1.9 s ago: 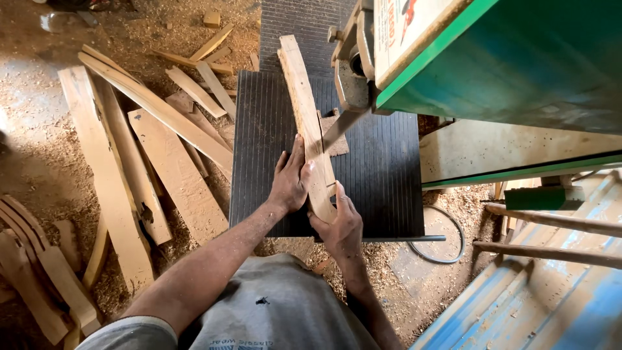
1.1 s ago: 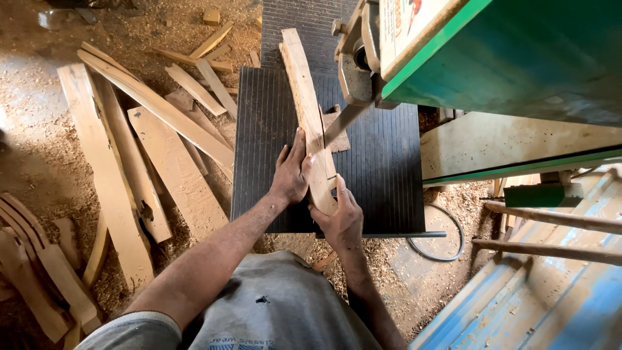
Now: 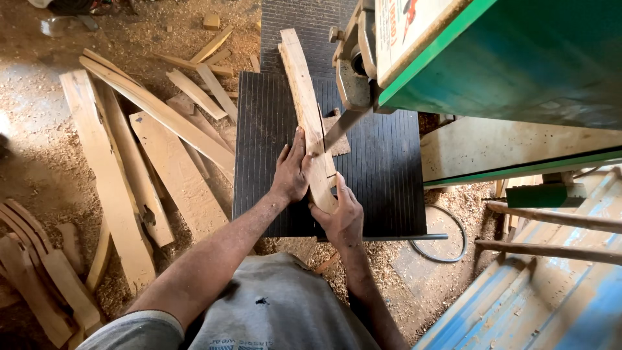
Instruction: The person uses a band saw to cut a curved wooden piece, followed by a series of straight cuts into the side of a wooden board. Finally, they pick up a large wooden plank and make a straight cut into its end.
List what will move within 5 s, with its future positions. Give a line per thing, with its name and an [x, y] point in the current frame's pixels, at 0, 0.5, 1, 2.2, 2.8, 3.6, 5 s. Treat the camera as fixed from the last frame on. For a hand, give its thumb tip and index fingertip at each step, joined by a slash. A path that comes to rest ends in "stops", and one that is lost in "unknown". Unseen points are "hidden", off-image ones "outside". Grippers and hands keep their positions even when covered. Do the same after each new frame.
curved wooden piece: [309, 122] [307, 121] [307, 119] [308, 116] [308, 114] [311, 113] [318, 108]
left hand: [310, 155]/[299, 132] [308, 155]/[298, 131] [308, 154]/[298, 130] [308, 147]/[296, 124] [309, 149]/[296, 122] [309, 142]/[298, 120] [312, 137]/[306, 115]
right hand: [310, 205]/[342, 173] [312, 206]/[342, 171] [313, 203]/[343, 169] [311, 198]/[341, 165] [312, 197]/[342, 164] [313, 194]/[341, 162] [314, 190]/[344, 160]

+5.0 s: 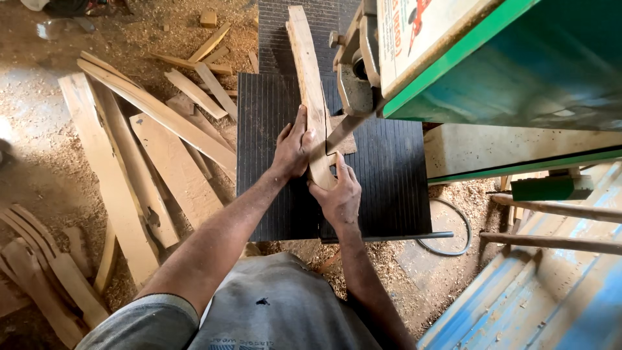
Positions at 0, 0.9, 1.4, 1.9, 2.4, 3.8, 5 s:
right hand: [310, 184]/[340, 153] [324, 198]/[342, 189] [324, 196]/[339, 193] [323, 196]/[338, 192] [322, 195]/[337, 191] [318, 193]/[334, 192] [322, 190]/[337, 188]

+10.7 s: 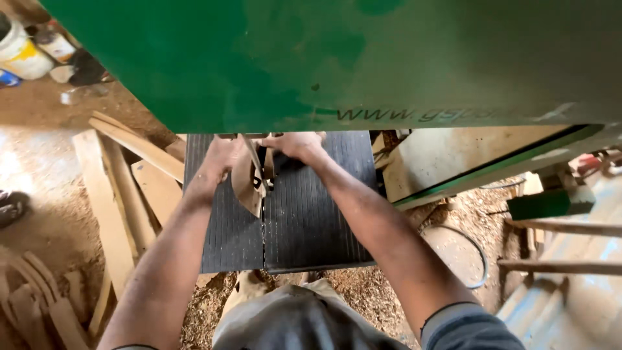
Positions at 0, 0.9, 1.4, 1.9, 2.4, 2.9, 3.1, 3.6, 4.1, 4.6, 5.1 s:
curved wooden piece: [243, 160] [269, 129] [206, 236] outside [90, 324] stops
wide wooden plank: [160, 194] [160, 194] [160, 194] [160, 194] [160, 194] [160, 194] [160, 194] [160, 194] [141, 198] [112, 191] [160, 245]
left hand: [249, 141]/[249, 140] [248, 132]/[244, 138] [143, 259]/[167, 257] outside outside outside/[155, 345] [164, 338]/[154, 320] [203, 276]/[197, 274] [195, 252]/[195, 243] [214, 266]/[213, 267] [198, 313]/[200, 312]
right hand: [260, 142]/[274, 116] [392, 221]/[395, 213] unknown

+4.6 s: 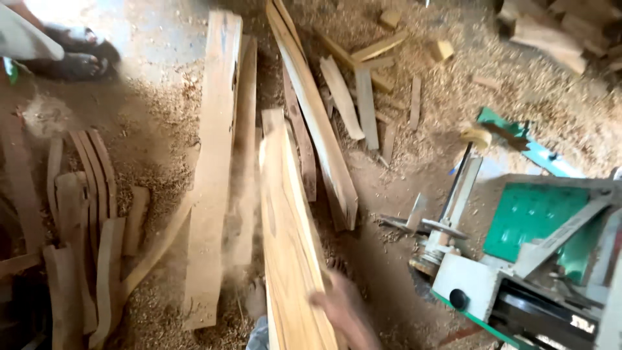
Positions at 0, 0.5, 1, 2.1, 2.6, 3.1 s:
wide wooden plank: [294, 248] [305, 322] outside [341, 326] outside outside
left hand: [298, 301]/[293, 298] outside outside outside outside outside
right hand: [310, 300]/[324, 266] outside/[332, 344] outside outside unknown

